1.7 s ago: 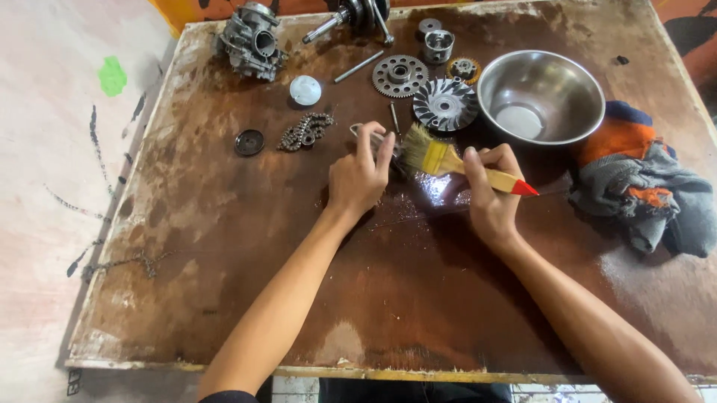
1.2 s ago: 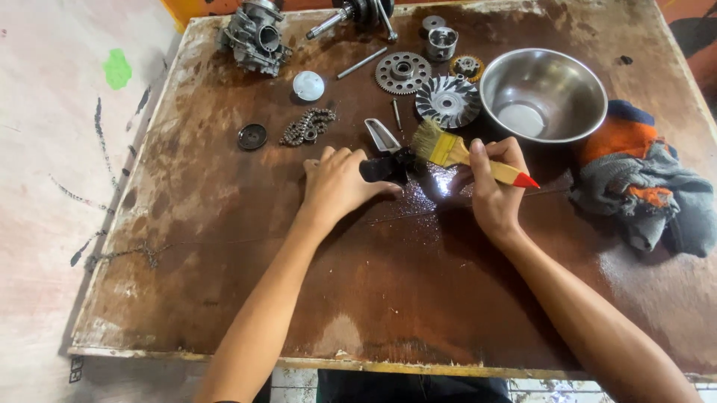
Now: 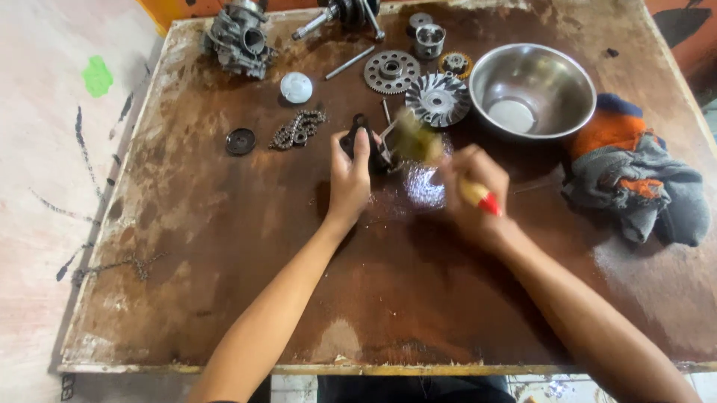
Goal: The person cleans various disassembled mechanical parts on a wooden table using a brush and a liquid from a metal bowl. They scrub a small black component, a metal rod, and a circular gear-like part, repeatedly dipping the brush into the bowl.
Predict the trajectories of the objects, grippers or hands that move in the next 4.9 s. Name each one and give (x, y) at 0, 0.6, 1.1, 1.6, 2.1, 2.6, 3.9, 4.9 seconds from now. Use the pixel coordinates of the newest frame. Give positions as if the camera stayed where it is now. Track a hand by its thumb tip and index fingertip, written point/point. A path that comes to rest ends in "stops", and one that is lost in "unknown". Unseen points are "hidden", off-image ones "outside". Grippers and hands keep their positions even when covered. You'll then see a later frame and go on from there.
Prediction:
paintbrush with red-tipped wooden handle: (446, 168) (440, 166) (441, 165) (434, 172) (428, 178) (552, 86) (444, 160) (437, 172)
left hand: (362, 133)/(365, 134) (369, 138)/(369, 131) (365, 131)/(366, 130) (354, 129)/(358, 130) (355, 133)/(360, 135) (376, 140)/(377, 140) (351, 126)/(376, 144) (346, 123)/(370, 143)
right hand: (436, 164)/(445, 174) (437, 164)/(446, 176) (436, 165)/(448, 178) (432, 171)/(440, 181) (426, 170)/(438, 181) (551, 69)/(562, 87) (433, 165)/(444, 174) (423, 185)/(433, 189)

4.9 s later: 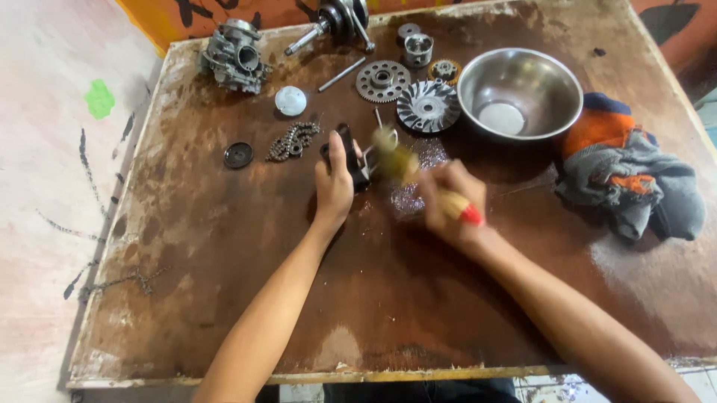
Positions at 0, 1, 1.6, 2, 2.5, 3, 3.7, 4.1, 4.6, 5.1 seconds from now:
paintbrush with red-tipped wooden handle: (423, 179) (419, 195) (423, 186) (425, 181) (325, 135) (190, 133) (320, 119) (526, 74) (548, 91) (465, 113)
black component with silver lever: (356, 158) (359, 159) (359, 160) (356, 162) (238, 134) (186, 146) (208, 143) (211, 132) stops
long metal rod: (342, 74) (342, 74) (342, 74) (342, 74) (342, 74) (342, 74) (342, 74) (342, 74) (338, 80) (364, 110)
left hand: (333, 137)/(358, 155) (334, 140)/(358, 156) (337, 135)/(354, 146) (340, 138)/(349, 154) (206, 101)/(230, 126) (157, 120)/(178, 129) (199, 119)/(178, 99) (357, 82)/(350, 71) (333, 93)/(323, 77) (351, 112)/(357, 117)
right hand: (412, 192)/(421, 196) (415, 189)/(425, 194) (425, 192)/(438, 200) (419, 178)/(429, 182) (315, 126)/(323, 123) (174, 137)/(185, 128) (308, 118)/(314, 111) (520, 51)/(528, 64) (545, 72)/(550, 89) (473, 97)/(469, 115)

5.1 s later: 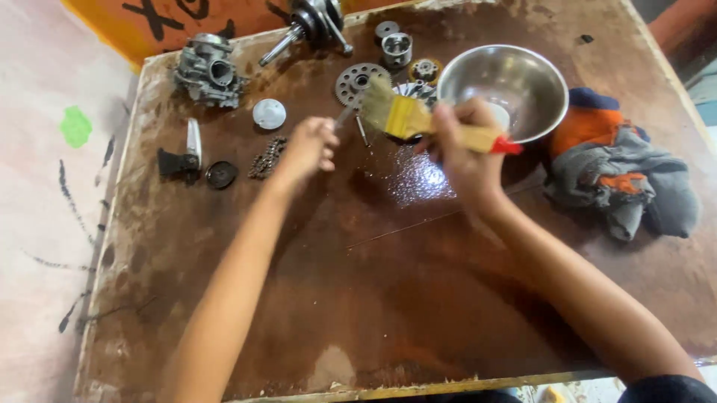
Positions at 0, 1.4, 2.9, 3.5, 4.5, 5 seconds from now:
paintbrush with red-tipped wooden handle: (437, 125) (405, 157) (392, 175) (397, 162) (398, 163) (399, 170)
long metal rod: (341, 119) (345, 136) (343, 154) (344, 145) (344, 155) (346, 153)
left hand: (327, 122)/(335, 125) (340, 157)/(343, 160) (325, 156)/(339, 191) (331, 158)/(338, 166) (328, 158)/(342, 186) (332, 162)/(340, 166)
right hand: (444, 108)/(442, 126) (401, 177)/(400, 174) (389, 189)/(394, 188) (394, 179)/(396, 179) stops

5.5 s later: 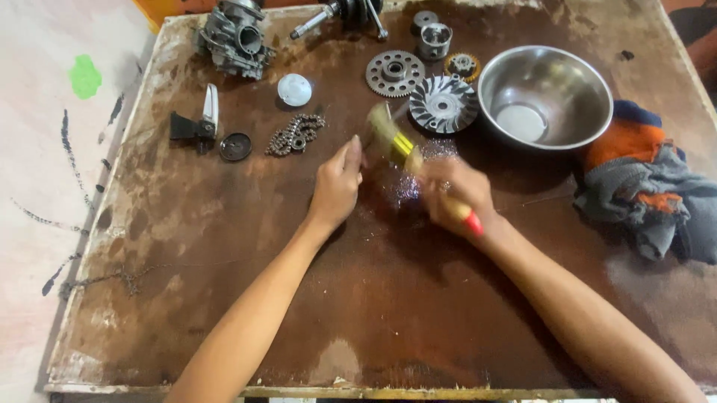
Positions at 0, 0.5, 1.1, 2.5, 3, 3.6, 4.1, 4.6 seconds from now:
paintbrush with red-tipped wooden handle: (422, 170) (417, 180) (426, 161) (412, 172) (408, 170) (404, 187) stops
long metal rod: (369, 143) (383, 129) (372, 137) (370, 123) (363, 137) (378, 128) (378, 125) (380, 143)
left hand: (354, 140)/(363, 159) (357, 145)/(364, 157) (362, 148)/(368, 140) (354, 143)/(365, 161) (357, 148)/(362, 139) (344, 144)/(356, 177) (361, 148)/(369, 151) (352, 144)/(363, 152)
right hand: (412, 177)/(419, 176) (414, 183)/(419, 180) (414, 174)/(417, 173) (412, 173)/(414, 157) (406, 176)/(410, 157) (407, 180)/(408, 165) stops

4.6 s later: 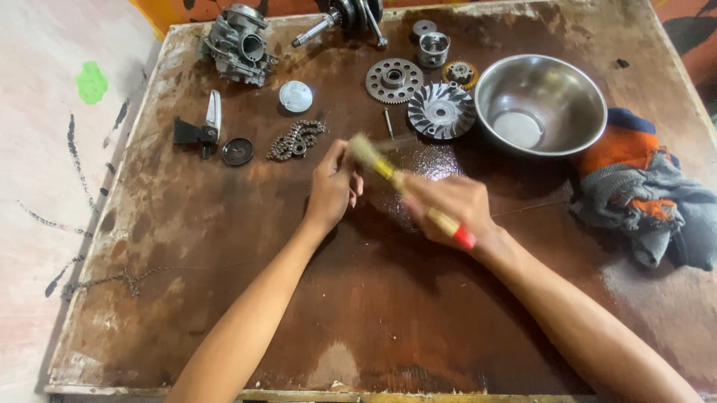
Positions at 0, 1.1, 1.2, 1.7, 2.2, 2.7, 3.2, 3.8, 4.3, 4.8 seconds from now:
paintbrush with red-tipped wooden handle: (407, 188) (408, 182) (426, 157) (423, 168) (414, 168) (412, 179) (407, 197) (419, 169) (429, 172) (404, 206)
long metal rod: (381, 147) (380, 130) (370, 135) (368, 146) (364, 143) (384, 129) (381, 140) (369, 143) (357, 137) (324, 140)
left hand: (353, 148)/(364, 155) (360, 152)/(367, 151) (359, 150)/(367, 146) (354, 148)/(365, 168) (354, 150)/(365, 169) (363, 154)/(368, 150) (349, 149)/(365, 170) (360, 152)/(365, 155) (345, 146)/(351, 146) (317, 139)/(331, 133)
right hand: (411, 180)/(413, 166) (408, 175)/(408, 164) (414, 165)/(415, 156) (413, 174)/(412, 161) (406, 176)/(407, 162) (410, 180)/(410, 165) (413, 182)/(410, 173) (410, 176)/(410, 165) (424, 174)/(422, 161) (406, 201)/(401, 189)

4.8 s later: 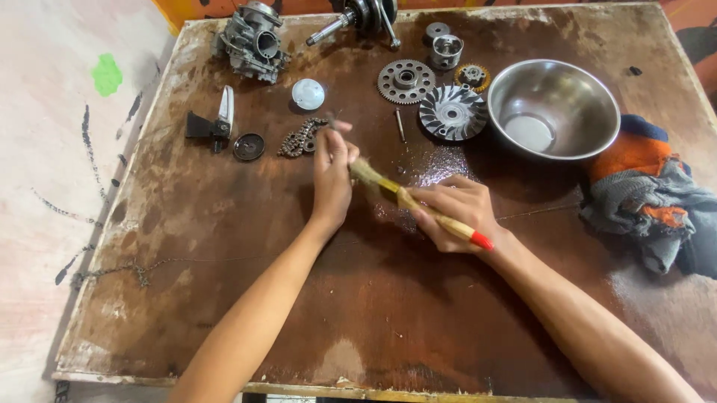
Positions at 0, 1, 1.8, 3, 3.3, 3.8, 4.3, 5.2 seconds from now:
paintbrush with red-tipped wooden handle: (416, 205) (422, 186) (421, 188) (454, 162) (464, 151) (415, 115) (456, 81) (560, 48)
long metal rod: (338, 137) (390, 133) (386, 135) (375, 143) (353, 129) (368, 103) hidden hidden
left hand: (332, 136)/(345, 130) (377, 156)/(376, 134) (368, 150)/(368, 158) (358, 139)/(365, 143) (341, 131)/(345, 130) (374, 110)/(367, 107) (390, 96)/(383, 82) (436, 77)/(415, 72)
right hand: (418, 200)/(413, 188) (425, 178)/(428, 163) (427, 179)/(428, 166) (456, 161)/(447, 159) (466, 143)/(453, 147) (407, 101)/(405, 103) (443, 67)/(448, 63) (554, 25)/(554, 37)

